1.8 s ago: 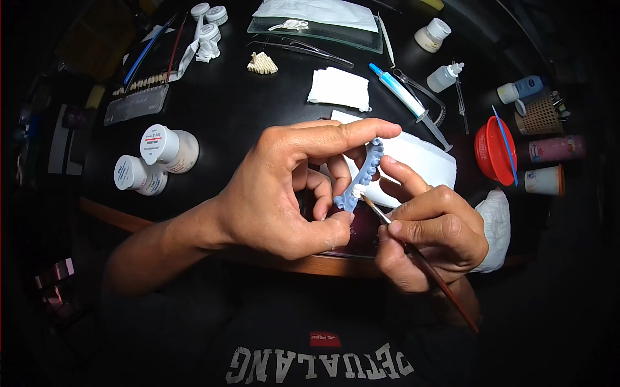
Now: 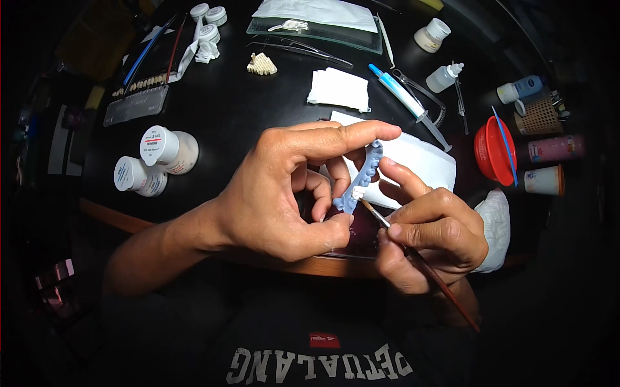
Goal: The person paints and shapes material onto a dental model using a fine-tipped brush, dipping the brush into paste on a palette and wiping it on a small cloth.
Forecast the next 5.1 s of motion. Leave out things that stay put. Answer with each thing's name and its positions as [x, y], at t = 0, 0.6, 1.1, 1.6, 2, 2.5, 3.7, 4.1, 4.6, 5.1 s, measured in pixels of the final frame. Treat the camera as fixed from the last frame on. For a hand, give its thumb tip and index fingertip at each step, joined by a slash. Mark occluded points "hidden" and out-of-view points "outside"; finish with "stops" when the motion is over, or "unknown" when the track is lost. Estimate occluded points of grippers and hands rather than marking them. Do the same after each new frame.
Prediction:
fine-tipped brush with red-brown handle: [420, 261] [424, 259] [422, 258] [420, 258] [421, 258] [422, 258] [455, 274] [429, 295] stops
right hand: [380, 235]/[395, 232] [386, 235]/[402, 230] [386, 235]/[397, 234] [382, 235]/[394, 234] [381, 235]/[389, 232] [383, 236]/[396, 233] [432, 247]/[441, 242] [406, 267]/[417, 272] [404, 270]/[416, 273] [402, 265]/[412, 267]

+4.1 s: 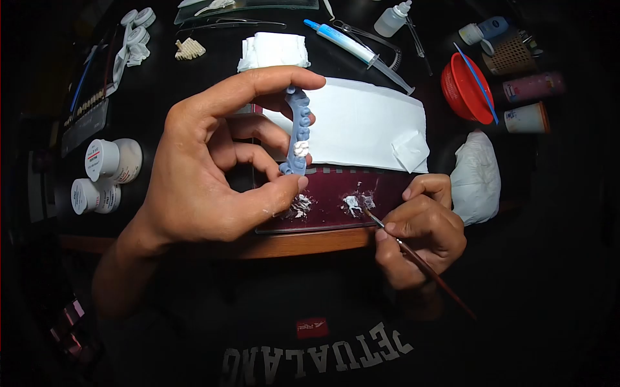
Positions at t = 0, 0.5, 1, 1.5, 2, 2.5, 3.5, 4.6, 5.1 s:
blue dental arch model with white tooth: [300, 133] [301, 135] [302, 136] [318, 143] [321, 136] [325, 139] [322, 168] [308, 167] [308, 168]
fine-tipped brush with red-brown handle: [418, 259] [416, 260] [412, 256] [402, 235] [412, 219] [437, 199] [434, 192] [392, 237] [386, 236]
left hand: [288, 178]/[310, 78] [290, 180]/[313, 81] [291, 183]/[314, 82] [308, 200]/[317, 89] [311, 180]/[312, 88] [297, 154]/[307, 124] [306, 198]/[323, 139] [305, 213]/[337, 129] [304, 211]/[336, 129]
right hand: [385, 231]/[398, 234] [384, 234]/[397, 236] [379, 229]/[391, 229] [340, 209]/[369, 182] [341, 186]/[377, 159] [377, 160]/[403, 134] [369, 156]/[396, 131] [359, 208]/[371, 201] [357, 205]/[367, 203]

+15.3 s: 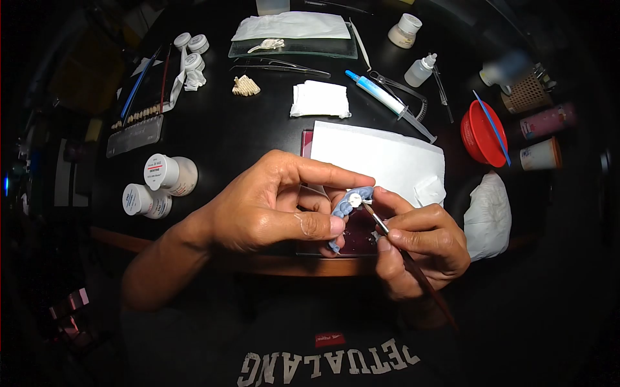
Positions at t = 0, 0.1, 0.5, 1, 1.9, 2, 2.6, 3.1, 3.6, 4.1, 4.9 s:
blue dental arch model with white tooth: [344, 208] [344, 208] [346, 208] [347, 208] [345, 201] [346, 201] [345, 195] [341, 188] [345, 200] stops
fine-tipped brush with red-brown handle: [409, 261] [409, 263] [409, 263] [408, 262] [523, 158] [524, 161] [533, 228] [420, 290] [427, 250] [418, 257] [413, 253]
left hand: [338, 228]/[366, 181] [338, 231]/[369, 180] [340, 232]/[371, 178] [341, 235]/[371, 178] [342, 233]/[362, 175] [344, 231]/[365, 175] [344, 223]/[364, 164] [344, 221]/[366, 159] [338, 231]/[366, 172] stops
right hand: [380, 236]/[391, 233] [380, 237]/[391, 234] [378, 237]/[388, 233] [378, 236]/[390, 233] [500, 142]/[501, 150] [504, 145]/[505, 153] [537, 220]/[528, 225] [392, 276]/[405, 267] [390, 227]/[399, 216] [385, 227]/[393, 220] [377, 223]/[391, 221]

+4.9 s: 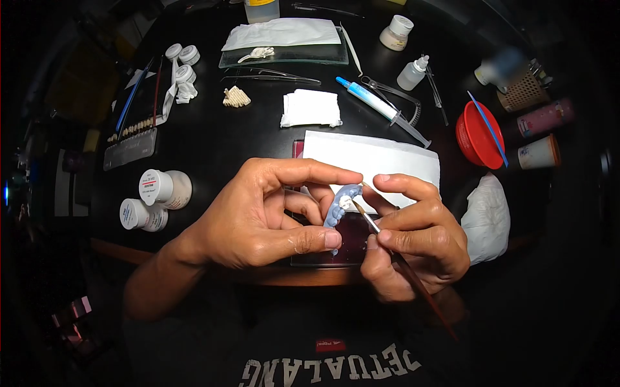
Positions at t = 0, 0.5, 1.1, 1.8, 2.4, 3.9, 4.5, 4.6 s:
left hand: [338, 244]/[358, 183] [336, 244]/[359, 184] [335, 245]/[358, 185] [330, 243]/[354, 184] stops
right hand: [367, 235]/[381, 233] [363, 241]/[376, 237] [362, 243]/[376, 238] [360, 247]/[376, 241] [356, 253]/[373, 243] [358, 254]/[375, 245] [361, 254]/[378, 247] [364, 252]/[381, 248]

